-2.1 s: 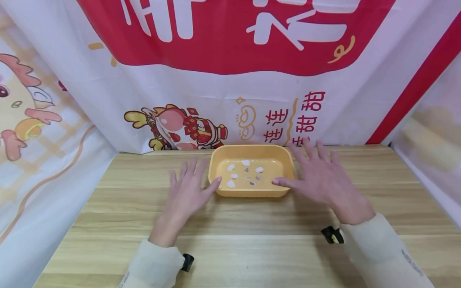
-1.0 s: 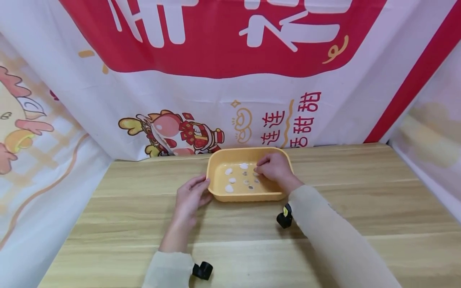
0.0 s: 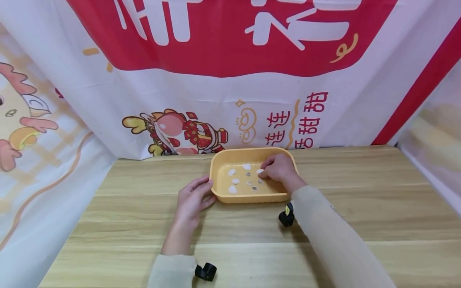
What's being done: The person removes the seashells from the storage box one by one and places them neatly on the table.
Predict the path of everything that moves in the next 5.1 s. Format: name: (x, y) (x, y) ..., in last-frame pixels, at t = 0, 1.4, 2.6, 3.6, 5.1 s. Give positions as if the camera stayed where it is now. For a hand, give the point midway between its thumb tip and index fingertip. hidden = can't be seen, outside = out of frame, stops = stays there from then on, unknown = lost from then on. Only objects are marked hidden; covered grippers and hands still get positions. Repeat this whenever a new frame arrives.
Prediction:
white clam shell: (260, 171) (260, 170) (257, 163) (251, 198) (235, 210)
right hand: (257, 172) (257, 172) (256, 164) (248, 199) (234, 214)

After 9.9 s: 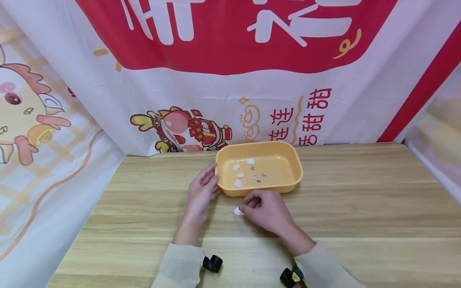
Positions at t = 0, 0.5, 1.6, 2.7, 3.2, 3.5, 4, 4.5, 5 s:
right hand: (238, 206) (249, 201) (258, 167) (260, 174) stops

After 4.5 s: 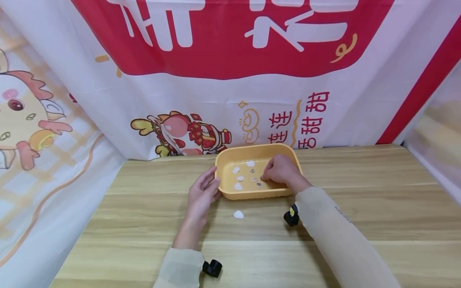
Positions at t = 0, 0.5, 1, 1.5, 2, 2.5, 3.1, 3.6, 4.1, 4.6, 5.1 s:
small grey-brown shell: (261, 178) (262, 178) (261, 168) (265, 162) (270, 173) (269, 190) (263, 201) (259, 211) stops
right hand: (260, 177) (260, 177) (259, 166) (263, 160) (267, 170) (266, 189) (261, 200) (256, 209) stops

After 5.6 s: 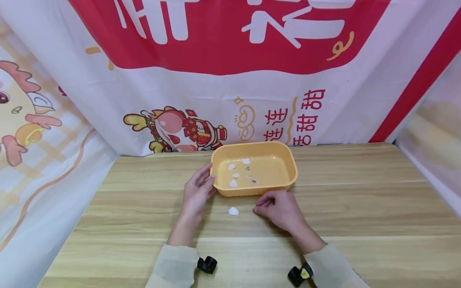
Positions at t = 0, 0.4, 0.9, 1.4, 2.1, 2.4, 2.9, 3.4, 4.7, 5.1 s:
right hand: (252, 207) (253, 206) (260, 201) (270, 191) (265, 176) (257, 175) (251, 178) stops

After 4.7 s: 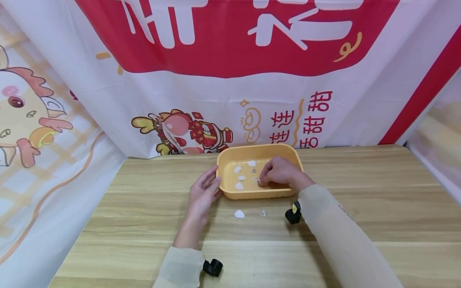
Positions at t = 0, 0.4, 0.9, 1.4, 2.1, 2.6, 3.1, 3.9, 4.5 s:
small dark-and-white shell: (259, 182) (259, 183) (256, 180) (256, 179) (253, 179) (252, 176) (258, 170) (268, 177) (281, 189)
right hand: (256, 181) (256, 181) (254, 179) (254, 178) (252, 179) (250, 177) (257, 171) (269, 178) (281, 191)

